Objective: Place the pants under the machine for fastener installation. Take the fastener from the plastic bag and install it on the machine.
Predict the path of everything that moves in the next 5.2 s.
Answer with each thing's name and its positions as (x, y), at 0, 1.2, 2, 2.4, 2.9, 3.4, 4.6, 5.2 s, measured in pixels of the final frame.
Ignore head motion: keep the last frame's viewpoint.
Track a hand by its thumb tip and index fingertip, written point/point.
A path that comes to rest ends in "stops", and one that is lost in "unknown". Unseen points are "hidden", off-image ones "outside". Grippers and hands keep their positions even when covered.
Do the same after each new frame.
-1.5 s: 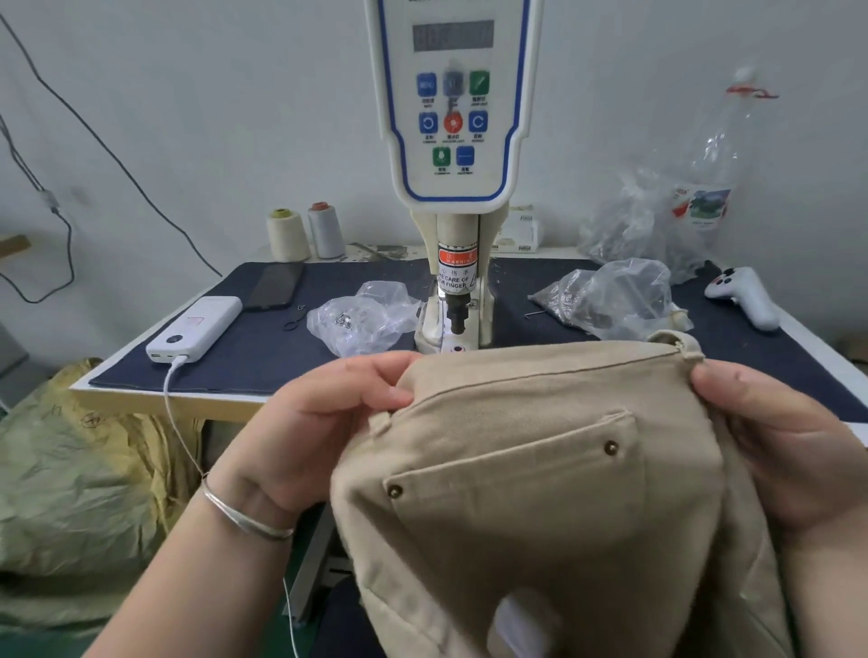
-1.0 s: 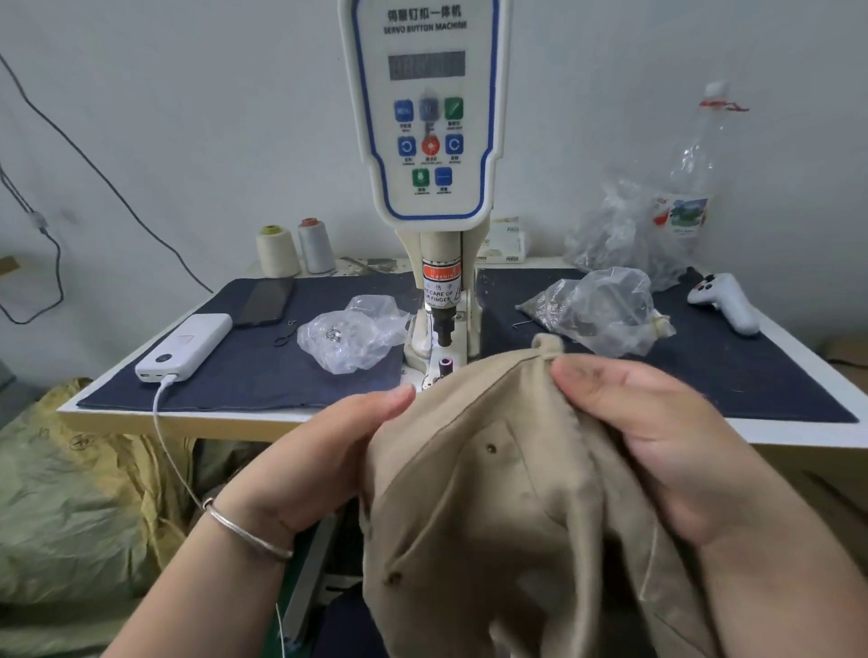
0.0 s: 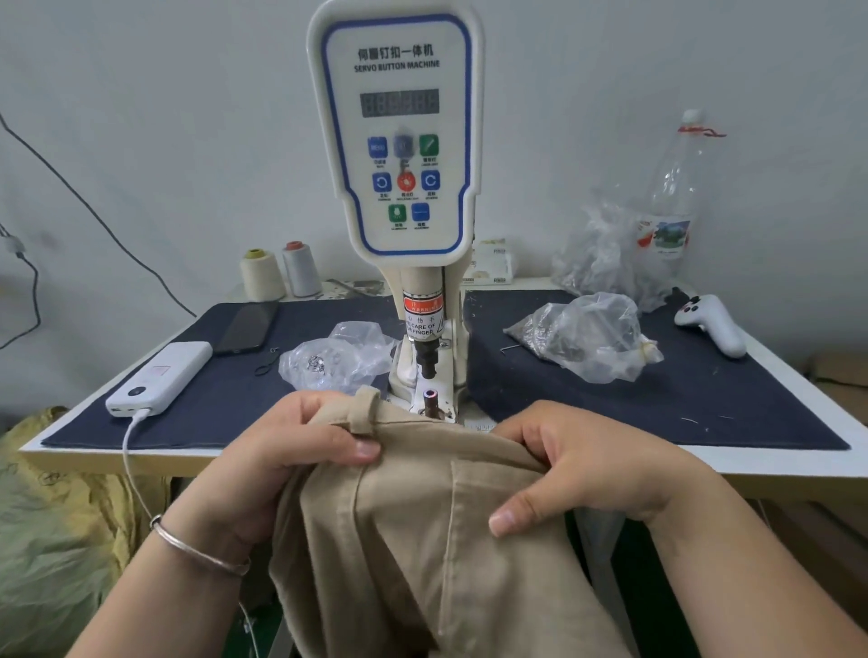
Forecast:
khaki pants: (434, 536) (465, 526) (485, 525) (481, 534) (440, 532) (427, 514) (420, 526) (422, 532)
left hand: (367, 465)/(396, 445) (414, 446)/(434, 429) (410, 386)/(441, 407) (435, 472)/(452, 470) (435, 475)/(442, 487) (414, 490)/(423, 476) (410, 481)/(425, 482) (409, 478)/(427, 474)
right hand: (489, 538)/(469, 506) (484, 440)/(485, 419) (475, 384)/(455, 401) (439, 424)/(455, 432) (627, 351)/(610, 351) (578, 352)/(565, 351) (576, 359)/(574, 361) (591, 331)/(589, 336)

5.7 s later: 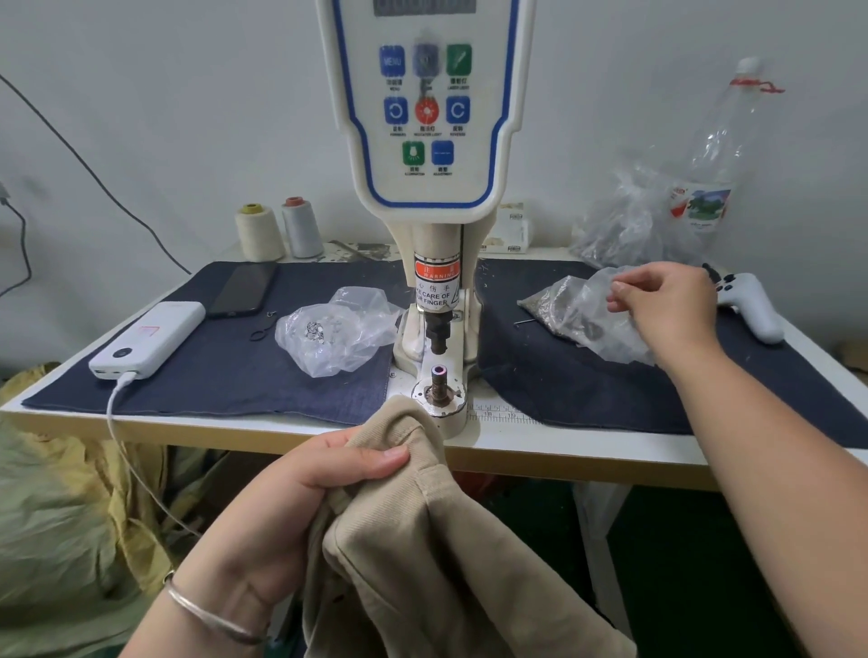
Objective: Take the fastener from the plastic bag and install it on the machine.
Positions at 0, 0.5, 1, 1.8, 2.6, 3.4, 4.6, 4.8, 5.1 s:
khaki pants: (434, 556) (434, 535) (431, 540) (418, 559) (421, 564) (421, 565) (344, 552) (296, 537) (243, 489)
small metal fastener cap: (613, 282) (598, 278) (524, 346) (449, 361) (442, 356) (439, 353) hidden hidden hidden
left hand: (410, 474)/(429, 468) (411, 480)/(430, 476) (410, 479)/(430, 474) (398, 472)/(416, 471) (394, 471)/(417, 468) (395, 472)/(418, 469) (300, 455)/(338, 441) (254, 437)/(298, 430) (205, 404)/(230, 403)
right hand: (617, 287)/(611, 284) (604, 288)/(603, 269) (530, 357)/(523, 338) (453, 366)/(451, 359) (439, 358)/(447, 359) (449, 363)/(450, 357) (415, 390)/(433, 382) (301, 332)/(293, 334) (326, 321)/(321, 327)

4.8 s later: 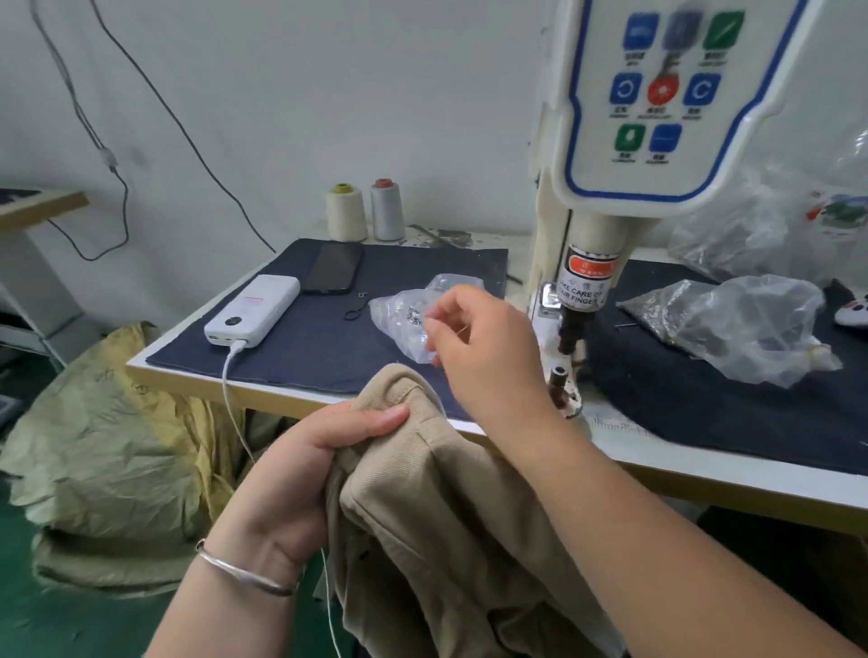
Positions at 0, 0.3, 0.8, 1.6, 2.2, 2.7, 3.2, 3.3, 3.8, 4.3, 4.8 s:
khaki pants: (448, 529) (389, 473) (380, 468) (385, 465) (393, 459) (419, 477) (453, 539) (460, 541) (533, 545) (522, 542) (538, 538)
small silver fastener pin: hidden hidden hidden hidden hidden hidden hidden hidden (632, 409) (608, 388) (596, 380)
left hand: (412, 424)/(437, 420) (352, 384)/(373, 385) (348, 386)/(367, 386) (361, 388)/(379, 391) (373, 394)/(390, 393) (395, 400)/(415, 402) (452, 452)/(465, 424) (449, 441)/(479, 423) (499, 442)/(507, 442) (485, 442)/(497, 442) (509, 446)/(513, 447)
right hand: (431, 319)/(423, 320) (428, 308)/(420, 313) (424, 309)/(422, 298) (424, 318)/(412, 315) (427, 316)/(426, 310) (438, 291)/(429, 292) (403, 356)/(397, 360) (427, 391)/(423, 393) (626, 410)/(637, 404) (607, 393)/(610, 388) (603, 383)/(595, 371)

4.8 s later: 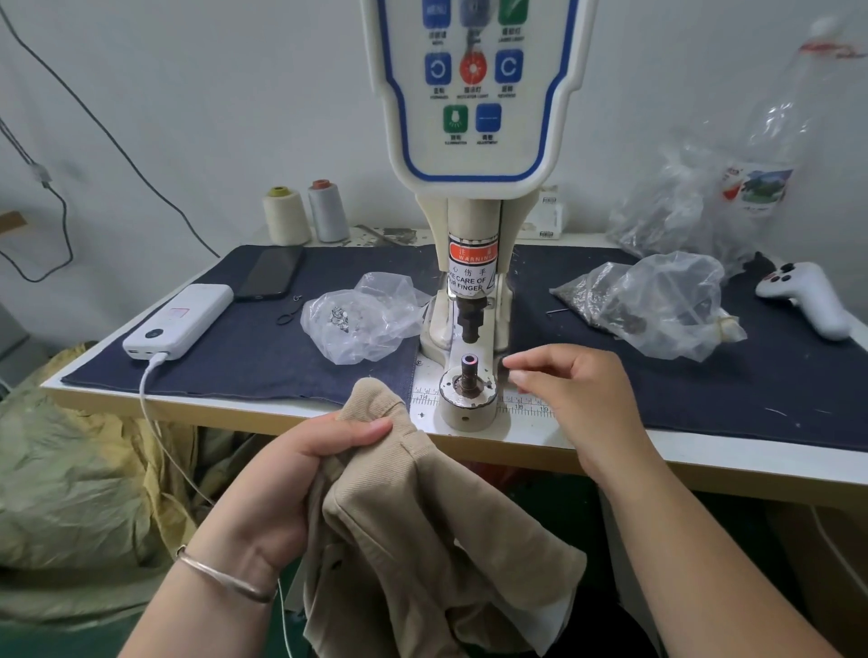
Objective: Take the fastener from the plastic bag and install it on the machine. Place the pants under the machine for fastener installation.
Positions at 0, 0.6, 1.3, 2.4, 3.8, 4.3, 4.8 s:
khaki pants: (427, 529) (447, 527) (465, 531) (444, 536) (445, 551) (490, 588) (559, 544)
small silver fastener pin: (505, 366) (526, 379) (548, 391) (474, 353) hidden hidden hidden
left hand: (395, 439)/(411, 440) (424, 457)/(435, 443) (435, 459)/(449, 445) (408, 443)/(428, 447) (436, 453)/(449, 472) (453, 526)/(471, 510) (441, 422)/(454, 427)
right hand: (514, 369)/(501, 358) (551, 385)/(537, 395) (542, 390)/(545, 388) (478, 353)/(477, 357) (498, 444)/(470, 395) (575, 552)/(505, 497) (546, 395)/(513, 401)

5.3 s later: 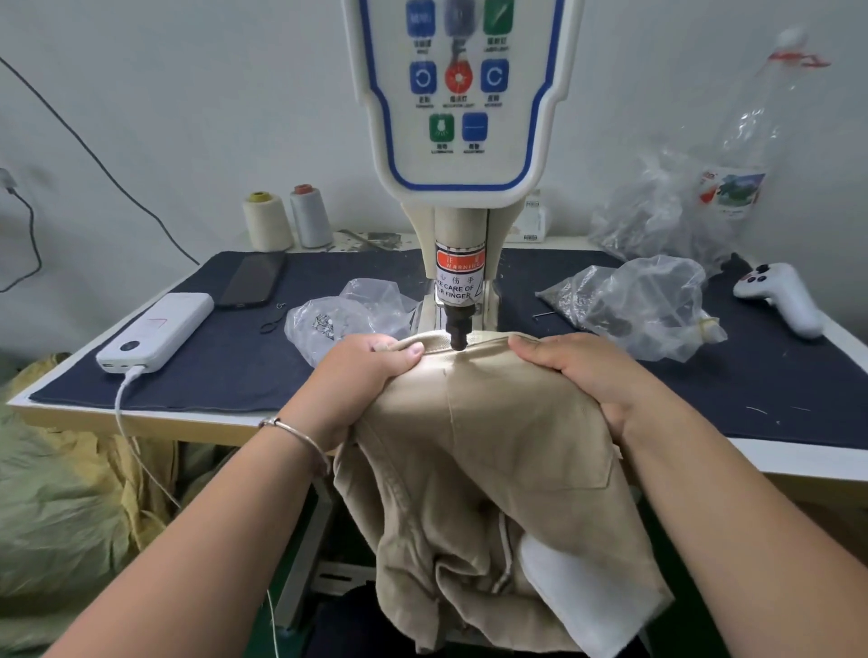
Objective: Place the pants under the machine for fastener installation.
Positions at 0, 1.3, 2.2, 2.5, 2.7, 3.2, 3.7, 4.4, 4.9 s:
left hand: (424, 346)/(405, 382) (436, 344)/(410, 376) (430, 363)/(423, 380) (426, 361)/(425, 375) stops
right hand: (504, 340)/(502, 363) (502, 343)/(504, 371) (507, 358)/(530, 385) (502, 363)/(522, 383) (501, 362)/(518, 386) (505, 360)/(517, 380) (503, 357)/(517, 377) (512, 355)/(514, 381) (510, 355)/(512, 379)

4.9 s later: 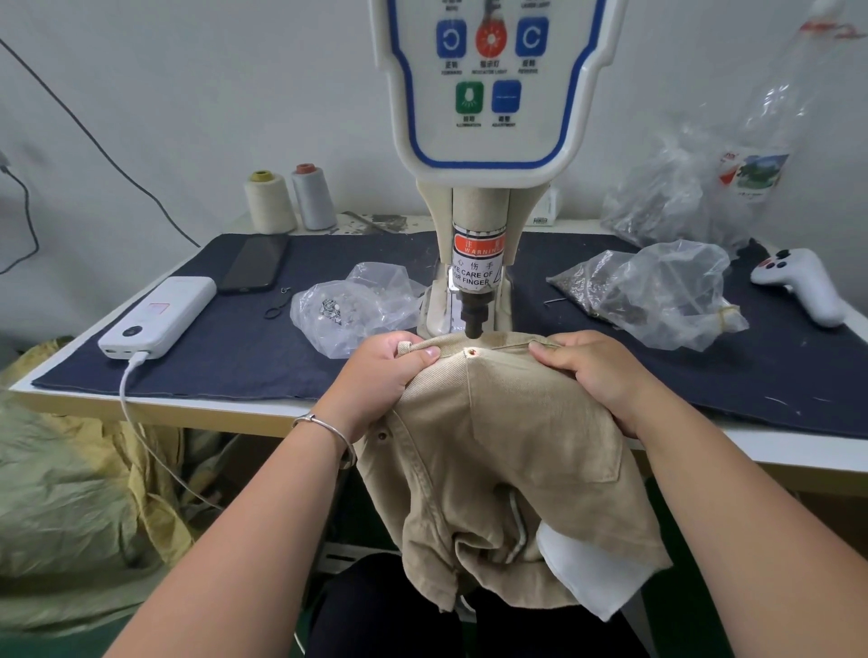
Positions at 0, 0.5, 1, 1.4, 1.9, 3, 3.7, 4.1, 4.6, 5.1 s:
khaki pants: (502, 468) (512, 472) (542, 550) (585, 583) (565, 584) (579, 588) (586, 599) (564, 591) (529, 580) (536, 558)
left hand: (436, 346)/(438, 362) (431, 341)/(431, 361) (429, 446)/(424, 466) (448, 469)/(458, 479) (488, 535)/(499, 502) (524, 490)/(540, 452) (495, 514)/(486, 520) (533, 517)/(524, 507) (506, 434)/(542, 445) (505, 406)/(520, 434)
right hand: (524, 344)/(525, 368) (524, 331)/(513, 353) (578, 423)/(520, 435) (636, 433)/(556, 431) (600, 429)/(534, 428) (544, 438)/(475, 458) (586, 490)/(572, 463) (562, 487)/(520, 438) (579, 511)/(513, 419) (558, 437)/(502, 411)

